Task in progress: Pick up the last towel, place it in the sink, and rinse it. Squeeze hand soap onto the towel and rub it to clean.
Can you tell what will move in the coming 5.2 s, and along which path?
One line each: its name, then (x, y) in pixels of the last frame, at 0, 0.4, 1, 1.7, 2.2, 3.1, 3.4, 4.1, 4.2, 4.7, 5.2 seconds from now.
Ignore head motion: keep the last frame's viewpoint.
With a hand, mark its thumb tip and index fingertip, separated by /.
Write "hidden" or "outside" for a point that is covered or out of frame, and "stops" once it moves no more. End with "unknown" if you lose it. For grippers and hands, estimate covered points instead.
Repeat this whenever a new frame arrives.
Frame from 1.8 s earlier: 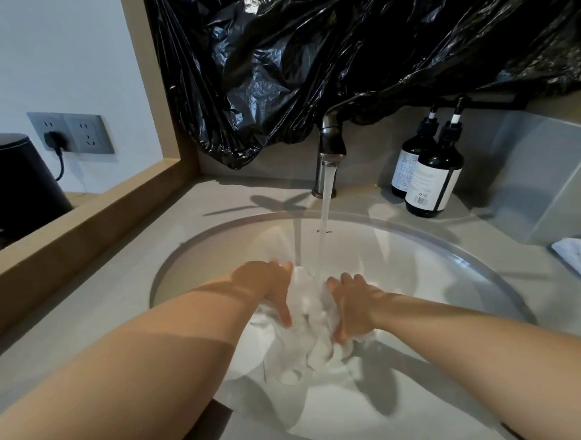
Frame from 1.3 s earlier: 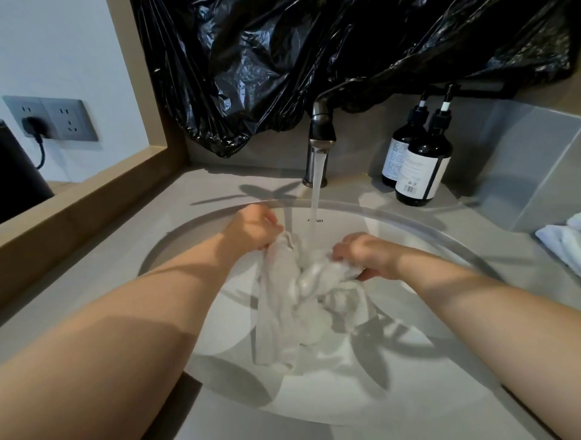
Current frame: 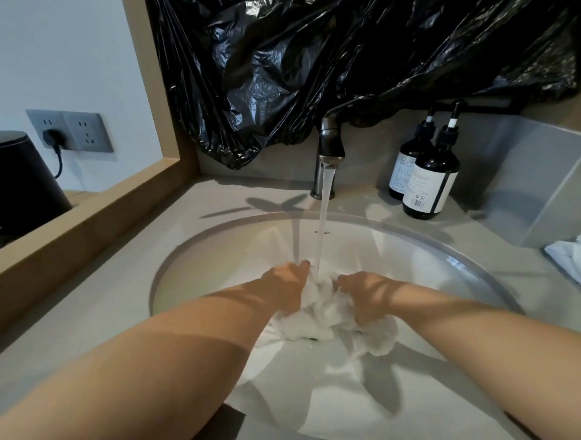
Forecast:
wet white towel: (325, 316) (307, 309) (328, 314) (327, 313) (318, 270) (300, 323) (301, 319) (301, 319) (301, 319) (285, 327) (282, 322)
dark pump soap bottle with white label: (430, 180) (430, 180) (430, 180) (430, 180) (430, 180) (430, 180) (430, 180) (415, 182) (402, 191) (383, 319) (382, 335)
left hand: (292, 299)/(304, 268) (270, 263)/(275, 251) (271, 264)/(304, 262) (287, 267)/(284, 269) (332, 291)/(326, 252) (294, 314)/(310, 274) (318, 260)/(321, 248) (308, 246)/(318, 245) (302, 246)/(312, 243) (294, 304)/(300, 275) (289, 301)/(292, 283)
right hand: (354, 320)/(339, 290) (350, 277)/(348, 260) (385, 293)/(365, 291) (339, 296)/(336, 290) (358, 206)/(360, 188) (331, 342)/(323, 295) (358, 257)/(353, 258) (421, 139)/(420, 143) (419, 147)/(412, 154) (359, 269)/(350, 229) (359, 276)/(351, 253)

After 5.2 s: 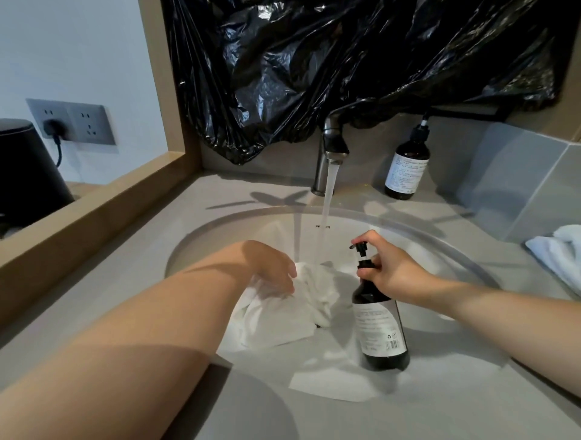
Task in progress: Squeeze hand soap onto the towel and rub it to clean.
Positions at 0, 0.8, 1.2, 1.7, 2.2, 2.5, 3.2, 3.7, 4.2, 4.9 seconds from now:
wet white towel: (286, 308) (268, 305) (265, 304) (260, 305) (267, 307) (284, 310) (305, 306) (299, 305) (295, 306) (325, 287)
dark pump soap bottle with white label: (379, 322) (338, 323) (328, 325) (313, 329) (325, 324) (368, 282) (411, 179) stops
left hand: (290, 291)/(292, 275) (248, 265)/(267, 268) (251, 263)/(264, 264) (254, 264)/(263, 264) (263, 268)/(274, 254) (279, 283)/(292, 262) (293, 276)/(303, 270) (291, 284)/(289, 260) (290, 290)/(294, 273) (318, 230)/(323, 241)
right hand: (358, 267)/(351, 246) (307, 275)/(289, 252) (300, 275)/(288, 256) (304, 275)/(300, 254) (306, 278)/(294, 251) (361, 231)/(355, 201) (421, 139)/(432, 105) (411, 171)/(418, 160) (324, 294)/(326, 277) (349, 218)/(343, 235)

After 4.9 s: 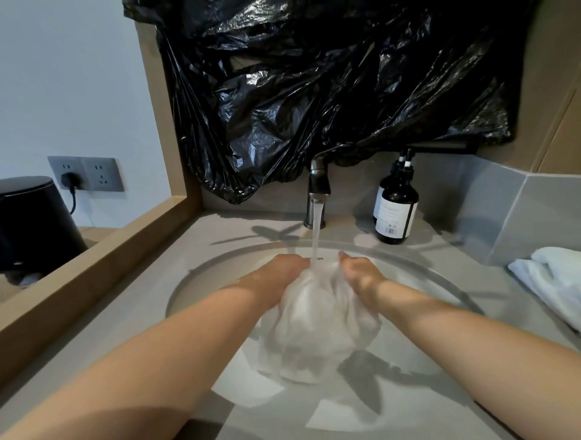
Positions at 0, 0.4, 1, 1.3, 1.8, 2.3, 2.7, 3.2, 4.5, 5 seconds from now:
wet white towel: (315, 319) (303, 315) (316, 311) (312, 312) (313, 321) (304, 315) (319, 319) (320, 320) (312, 313) (318, 311)
left hand: (309, 263)/(314, 274) (312, 254)/(320, 262) (302, 236)/(309, 253) (321, 245)/(329, 258) (318, 248)/(319, 262) (284, 237)/(300, 255) (321, 245)/(325, 256) (316, 243)/(323, 254) (317, 228)/(321, 249) (307, 236)/(321, 249)
right hand: (338, 250)/(335, 266) (327, 246)/(321, 258) (342, 239)/(335, 249) (328, 233)/(329, 250) (335, 228)/(334, 242) (318, 255)/(322, 270) (344, 239)/(338, 256) (343, 235)/(344, 258) (327, 225)/(324, 245) (341, 234)/(335, 253)

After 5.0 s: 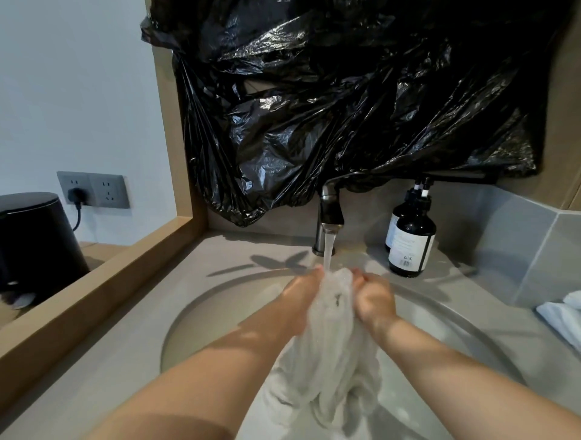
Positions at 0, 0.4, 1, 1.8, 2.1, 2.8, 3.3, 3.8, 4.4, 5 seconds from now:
wet white towel: (327, 349) (324, 353) (319, 350) (310, 342) (317, 345) (319, 348) (316, 341) (305, 334) (316, 339) (320, 362)
left hand: (317, 265)/(331, 280) (323, 270)/(335, 282) (316, 266)/(313, 278) (292, 255)/(303, 263) (310, 253)/(323, 287) (323, 275)/(329, 293) (325, 287)/(320, 281) (286, 259)/(294, 267) (325, 278)/(330, 294) (324, 263)/(322, 278)
right hand: (352, 264)/(346, 284) (338, 263)/(333, 282) (333, 262)/(330, 283) (332, 288)/(317, 313) (353, 254)/(349, 274) (347, 257)/(341, 279) (355, 250)/(328, 277) (334, 313)/(327, 315) (351, 257)/(349, 282) (340, 318)/(322, 305)

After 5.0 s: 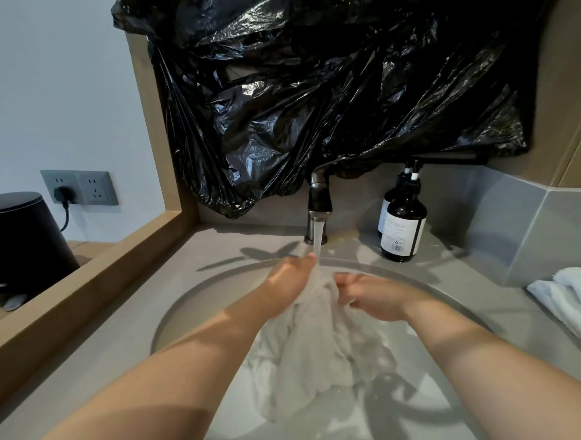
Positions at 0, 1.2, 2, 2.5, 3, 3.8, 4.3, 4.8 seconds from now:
wet white towel: (313, 349) (325, 336) (325, 343) (319, 354) (324, 338) (326, 335) (321, 338) (316, 343)
left hand: (315, 251)/(313, 267) (304, 259)/(305, 269) (312, 259)/(327, 268) (305, 256)/(317, 274) (312, 249)/(308, 268) (304, 286)/(306, 285) (308, 272)/(304, 281) (315, 262)/(321, 271)
right hand: (333, 305)/(315, 293) (335, 243)/(337, 273) (335, 250)/(331, 269) (316, 250)/(311, 267) (327, 253)/(316, 270) (352, 275)/(354, 279) (318, 295)/(327, 300) (326, 255)/(318, 266)

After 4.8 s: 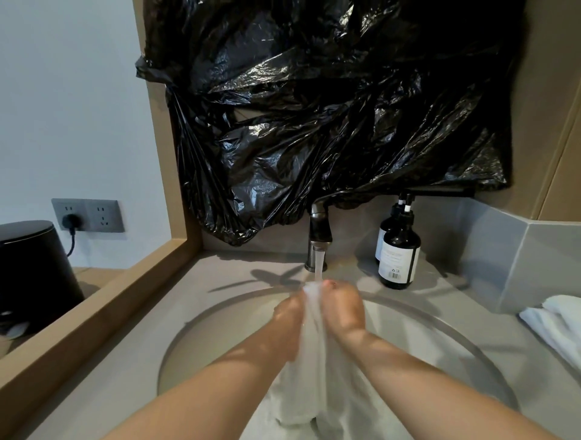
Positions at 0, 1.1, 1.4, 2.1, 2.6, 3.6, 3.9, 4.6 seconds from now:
wet white towel: (318, 372) (334, 361) (331, 356) (341, 376) (339, 371) (330, 385) (341, 376) (344, 400)
left hand: (315, 290)/(322, 299) (327, 304)/(325, 319) (305, 289)/(308, 309) (322, 308)/(324, 315) (325, 307)/(300, 311) (299, 278)/(312, 295) (322, 289)/(324, 305) (315, 404)/(316, 368)
right hand: (326, 282)/(319, 294) (336, 281)/(323, 285) (353, 266)/(345, 277) (349, 309)/(351, 308) (349, 327)/(334, 309) (302, 281)/(305, 286) (330, 292)/(331, 299) (349, 366)/(335, 358)

